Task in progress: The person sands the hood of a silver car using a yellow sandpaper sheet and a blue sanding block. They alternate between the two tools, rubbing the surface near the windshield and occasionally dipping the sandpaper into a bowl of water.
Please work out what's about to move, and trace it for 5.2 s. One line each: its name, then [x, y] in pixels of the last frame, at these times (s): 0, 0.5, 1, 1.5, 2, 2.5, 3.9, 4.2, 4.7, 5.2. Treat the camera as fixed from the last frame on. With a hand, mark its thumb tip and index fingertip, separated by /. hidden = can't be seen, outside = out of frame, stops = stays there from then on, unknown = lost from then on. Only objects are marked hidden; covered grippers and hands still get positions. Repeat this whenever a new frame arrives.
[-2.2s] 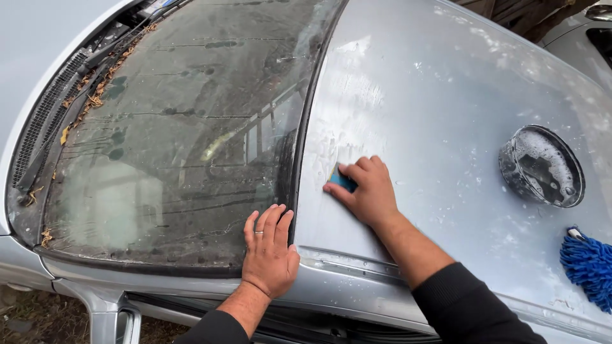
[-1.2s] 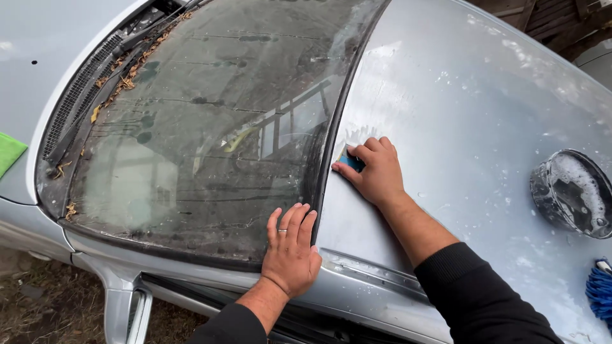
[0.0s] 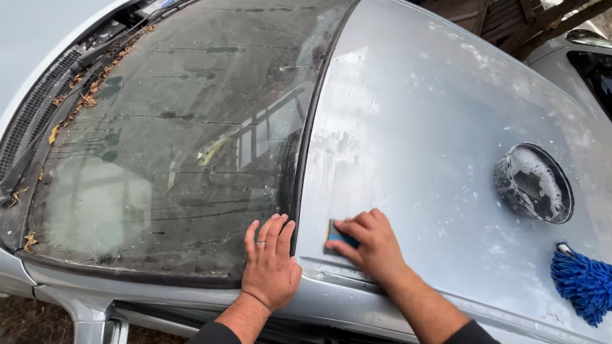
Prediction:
blue sanding block: [343, 236] [370, 184] [392, 233] [393, 235] [401, 249] [409, 186] [403, 218] [410, 219] [413, 220] [430, 190]
yellow-backed sandpaper sheet: [333, 237] [362, 183] [388, 244] [401, 229] [408, 244] [414, 191] [408, 223] [416, 223] [419, 225] [433, 196]
left hand: [294, 256]/[289, 218] [294, 260]/[290, 222] [394, 265]/[394, 228] [404, 239]/[389, 217] [415, 245]/[403, 227] [421, 187]/[406, 184] [414, 210]/[402, 205] [419, 215]/[409, 209] [420, 216]/[411, 214] [429, 188]/[420, 188]
right hand: [328, 247]/[337, 226] [350, 187]/[361, 177] [403, 224]/[402, 214] [502, 257]/[519, 251] [482, 260]/[506, 250] [479, 258]/[501, 247] [480, 257]/[504, 249] [483, 253]/[507, 246] [482, 255]/[507, 246] [477, 256]/[501, 249]

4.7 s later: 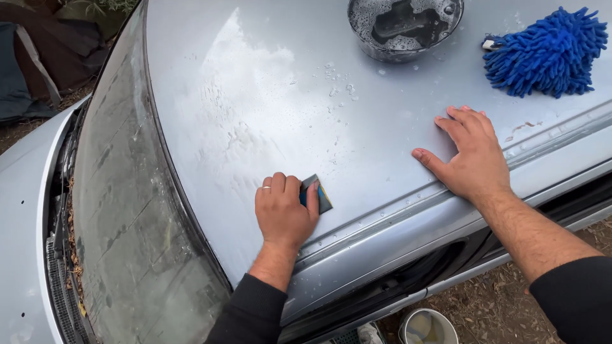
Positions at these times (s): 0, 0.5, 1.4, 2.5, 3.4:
blue sanding block: [308, 196] [301, 155] [319, 177] [262, 142] [267, 197]
yellow-backed sandpaper sheet: [318, 195] [310, 157] [331, 185] [270, 149] [276, 205]
left hand: [313, 186]/[300, 194] [300, 154]/[289, 164] [330, 162]/[307, 178] [260, 128]/[252, 145] [263, 179]/[253, 194]

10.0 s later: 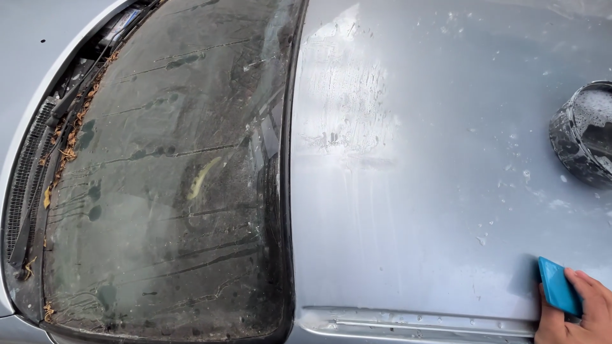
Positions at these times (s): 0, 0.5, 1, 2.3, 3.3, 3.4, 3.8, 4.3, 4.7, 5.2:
blue sanding block: [559, 286] [550, 280] [547, 273] [563, 309] stops
yellow-backed sandpaper sheet: hidden hidden hidden outside outside outside outside [605, 129] outside outside
right hand: [547, 291]/[565, 287] [543, 294]/[561, 282] [544, 294]/[567, 272] outside outside outside outside [573, 142]/[604, 129] outside outside

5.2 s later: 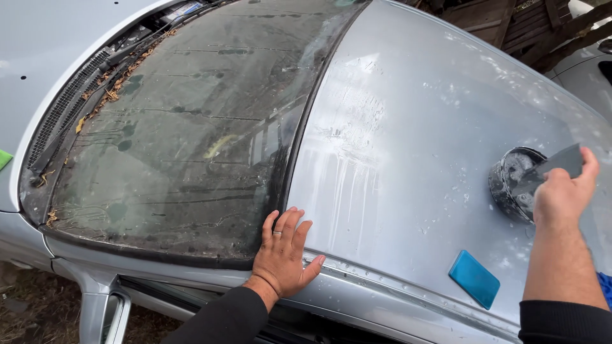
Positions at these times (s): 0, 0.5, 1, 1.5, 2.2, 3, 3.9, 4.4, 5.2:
yellow-backed sandpaper sheet: [555, 167] [355, 156] [353, 158] [363, 200] [374, 190] [370, 195] [374, 123] [341, 174] [341, 118]
left hand: [321, 259]/[307, 222] [316, 257]/[299, 219] [315, 256]/[297, 219] [318, 260]/[300, 221] [329, 257]/[311, 222] [323, 262]/[307, 228] [327, 265]/[307, 226] [328, 263]/[307, 227] [334, 260]/[309, 219]
right hand: [545, 172]/[559, 153] [311, 176]/[346, 139] [307, 173]/[339, 135] [315, 206]/[349, 172] [370, 103]/[395, 79] [343, 208]/[362, 178] [332, 151]/[359, 110] [313, 186]/[325, 135] [307, 156]/[320, 117]

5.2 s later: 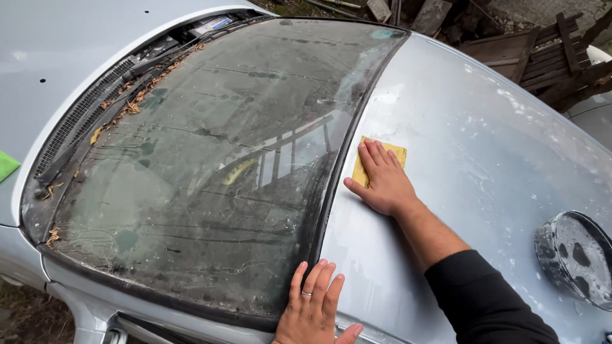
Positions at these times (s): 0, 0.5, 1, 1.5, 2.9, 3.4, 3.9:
yellow-backed sandpaper sheet: [379, 163] [372, 223] [416, 201] [406, 201] [395, 123] [387, 150] [392, 119]
left hand: [363, 330]/[337, 278] [362, 330]/[338, 279] [363, 337]/[341, 285] [336, 301]/[338, 291] unknown
right hand: [338, 202]/[354, 158] [345, 231]/[362, 180] [376, 215]/[399, 174] [370, 226]/[380, 177] [360, 139]/[378, 106] [360, 144]/[378, 110] [359, 139]/[374, 106]

